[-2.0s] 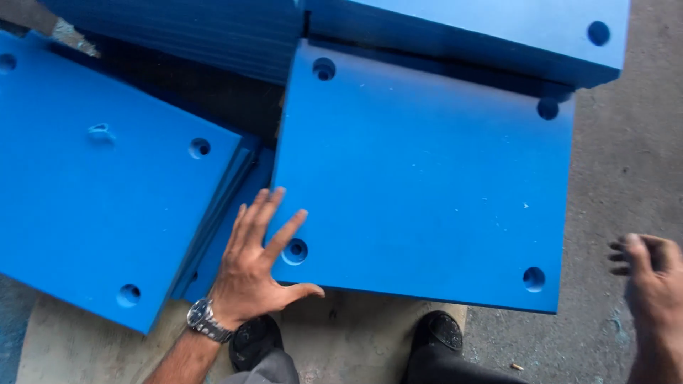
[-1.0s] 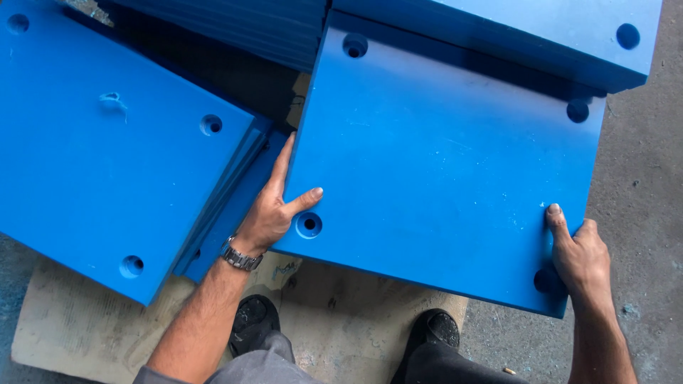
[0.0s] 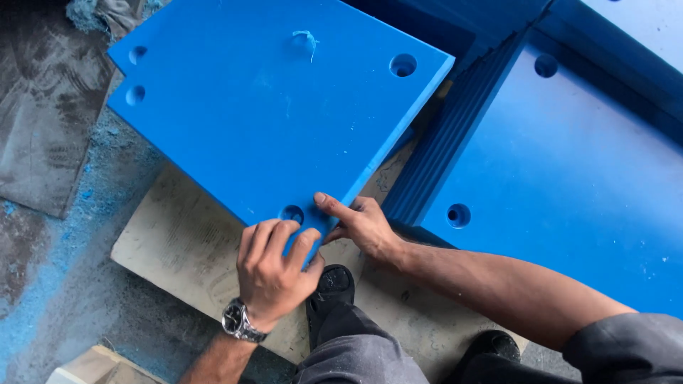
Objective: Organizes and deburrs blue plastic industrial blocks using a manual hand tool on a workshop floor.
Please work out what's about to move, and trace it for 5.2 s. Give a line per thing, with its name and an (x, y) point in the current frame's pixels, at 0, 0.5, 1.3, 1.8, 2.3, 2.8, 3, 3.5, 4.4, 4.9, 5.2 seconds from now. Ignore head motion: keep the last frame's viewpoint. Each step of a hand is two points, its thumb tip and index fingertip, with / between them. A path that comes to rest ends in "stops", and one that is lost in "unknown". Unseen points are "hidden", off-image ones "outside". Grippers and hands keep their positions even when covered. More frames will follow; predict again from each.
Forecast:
blue plastic plate with four holes: (280, 91) (395, 148) (464, 201) (593, 237) (654, 214) (612, 204) (646, 215) stops
blue plastic plate with four holes: hidden (249, 95) (249, 95) (249, 95) (249, 95) (249, 95) (249, 95) (249, 95) (358, 167) (403, 206) (432, 216)
left hand: (315, 248)/(316, 232) (216, 222)/(211, 219) (287, 216)/(284, 209) (404, 216)/(382, 225) (460, 192)/(439, 153) (457, 179)/(443, 142) (379, 184)/(366, 158) (282, 226)/(283, 205) (217, 196)/(210, 204) (260, 230)/(267, 228) (266, 242)/(290, 236)
right hand: (322, 195)/(318, 211) (520, 219)/(505, 227) (619, 281)/(604, 295) outside/(660, 360) outside (655, 305)/outside (647, 280)/outside (376, 277)/(366, 248) (457, 243)/(446, 252) (534, 297)/(566, 320) (615, 339)/(657, 368)

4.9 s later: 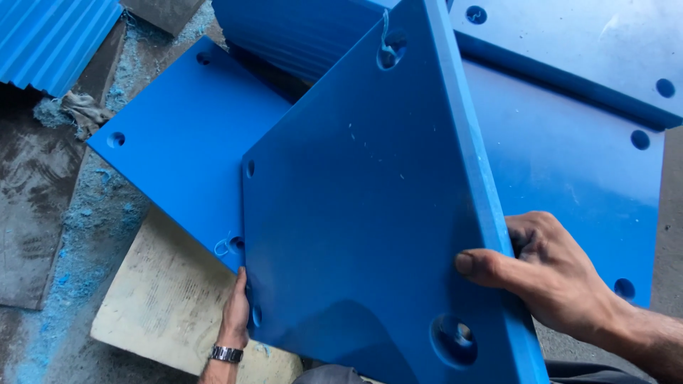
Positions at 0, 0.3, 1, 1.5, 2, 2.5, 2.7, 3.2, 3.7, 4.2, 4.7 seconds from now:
blue plastic plate with four holes: (368, 219) (393, 221) (512, 206) (510, 181) (519, 184) stops
left hand: (241, 269)/(249, 268) (246, 277)/(270, 268) (366, 182)/(385, 191) (409, 166)/(392, 136) (406, 150)/(395, 131) (405, 26)/outside (392, 19)/(417, 4) (381, 109)/(380, 88) outside (205, 335)/(206, 334) (53, 324)/(54, 323)
right hand: (465, 259)/(497, 273) (548, 283)/(590, 300) outside/(654, 296) (682, 265)/(682, 262) (622, 258)/(661, 273) (547, 209)/(586, 174) (473, 201)/(489, 153) (476, 179)/(479, 137) (474, 175)/(474, 131) (479, 196)/(511, 170) (251, 365)/(261, 371)

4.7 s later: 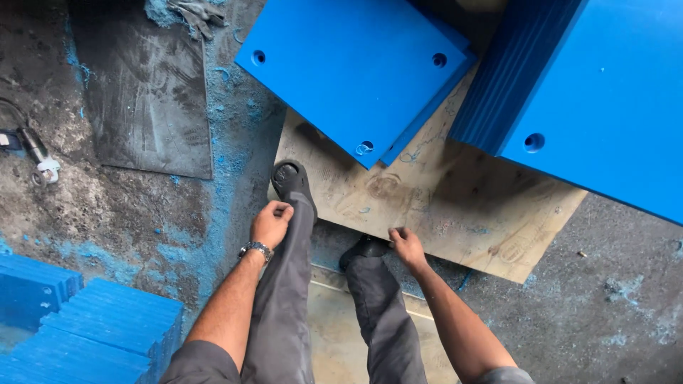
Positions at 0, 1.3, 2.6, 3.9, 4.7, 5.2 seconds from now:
blue plastic plate with four holes: (352, 59) (356, 154) (498, 207) (497, 214) stops
blue plastic plate with four holes: hidden (344, 60) (344, 60) (347, 69) (345, 156) (423, 249)
left hand: (292, 209)/(288, 207) (257, 143)/(251, 163) (420, 223)/(409, 220) (329, 161)/(326, 159) (268, 114)/(255, 114) (355, 212)/(346, 221)
right hand: (391, 230)/(393, 232) (397, 237)/(404, 243) (527, 275)/(536, 282) (377, 138)/(389, 147) (375, 241)/(384, 251) (468, 324)/(481, 324)

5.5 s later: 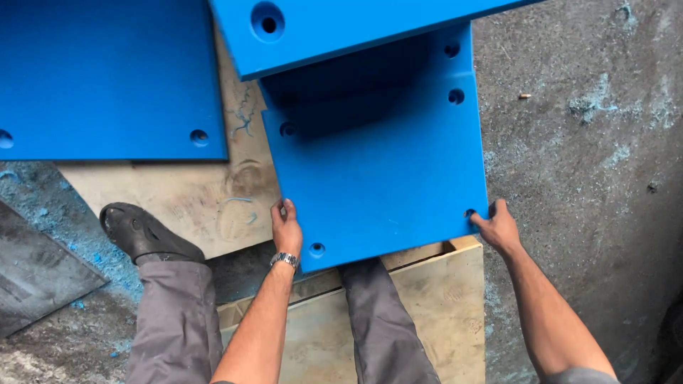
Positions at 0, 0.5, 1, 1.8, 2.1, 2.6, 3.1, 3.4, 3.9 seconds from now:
blue plastic plate with four holes: (379, 171) (377, 120) (384, 118) (366, 126) (366, 126) (366, 126) (366, 126) (366, 126) hidden
blue plastic plate with four holes: (107, 75) (107, 75) (107, 75) (107, 75) (115, 65) (73, 162) (223, 264) (352, 230) (392, 132)
left hand: (287, 198)/(283, 196) (310, 188)/(292, 185) (318, 193)/(299, 187) (195, 217)/(199, 214) (94, 229)/(104, 228) outside (75, 287)/(95, 302) (228, 262)/(247, 271) (297, 202)/(304, 206)
right hand: (469, 212)/(490, 208) (469, 175)/(482, 158) (464, 161)/(480, 148) (220, 148)/(242, 146) (204, 138)/(229, 136) (142, 271)/(178, 263) (337, 342)/(362, 334) (459, 276)/(481, 275) (498, 172)/(521, 170)

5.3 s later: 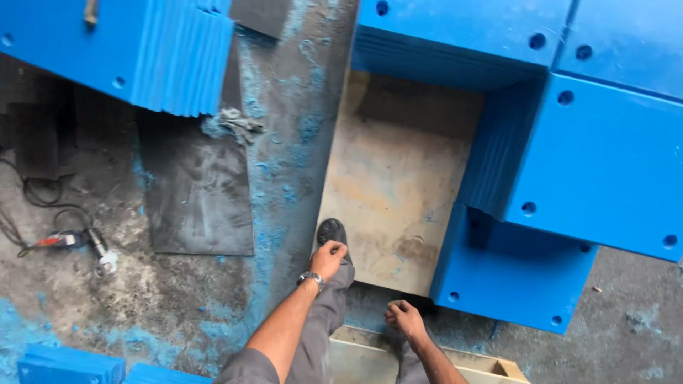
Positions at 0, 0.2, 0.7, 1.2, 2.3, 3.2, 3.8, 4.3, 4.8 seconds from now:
hand deburring tool: (92, 11) (92, 11) (92, 11) (92, 11) (92, 11) outside outside outside outside
left hand: (344, 248)/(341, 248) (245, 233)/(245, 233) (208, 300)/(213, 302) (140, 294)/(145, 294) (59, 64)/(37, 41) (60, 39)/(22, 3) (65, 38)/outside (66, 37)/outside (41, 25)/outside
right hand: (390, 304)/(388, 308) (352, 283)/(349, 284) (356, 293)/(357, 293) unknown

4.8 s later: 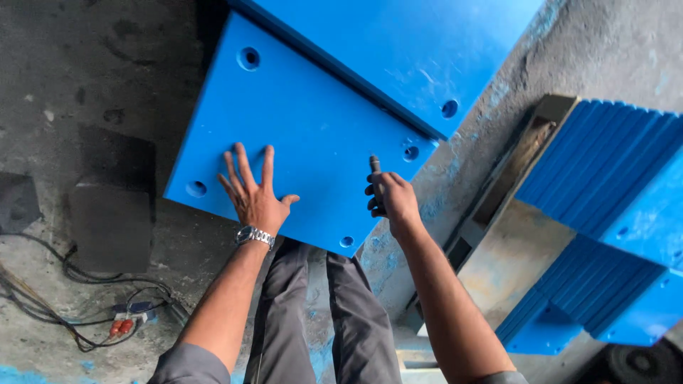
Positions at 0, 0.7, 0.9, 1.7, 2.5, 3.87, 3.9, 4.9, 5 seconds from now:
hand deburring tool: (377, 176) (234, 42) (252, 58) (268, 72) (159, 192) (326, 249) (335, 255) (349, 262) (342, 262)
left hand: (300, 201)/(275, 147) (242, 182)/(163, 142) (240, 181)/(159, 141) (243, 182)/(168, 143) (247, 207)/(204, 206) (260, 221)/(191, 221) (275, 229)/(214, 219) (330, 258)/(308, 221) (329, 258)/(307, 219)
right hand: (380, 172)/(371, 177) (248, 45)/(253, 37) (256, 58)/(280, 64) (266, 52)/(247, 53) (183, 190)/(176, 179) (329, 250)/(336, 234) (338, 253)/(342, 239) (348, 255)/(359, 267) (343, 253)/(346, 267)

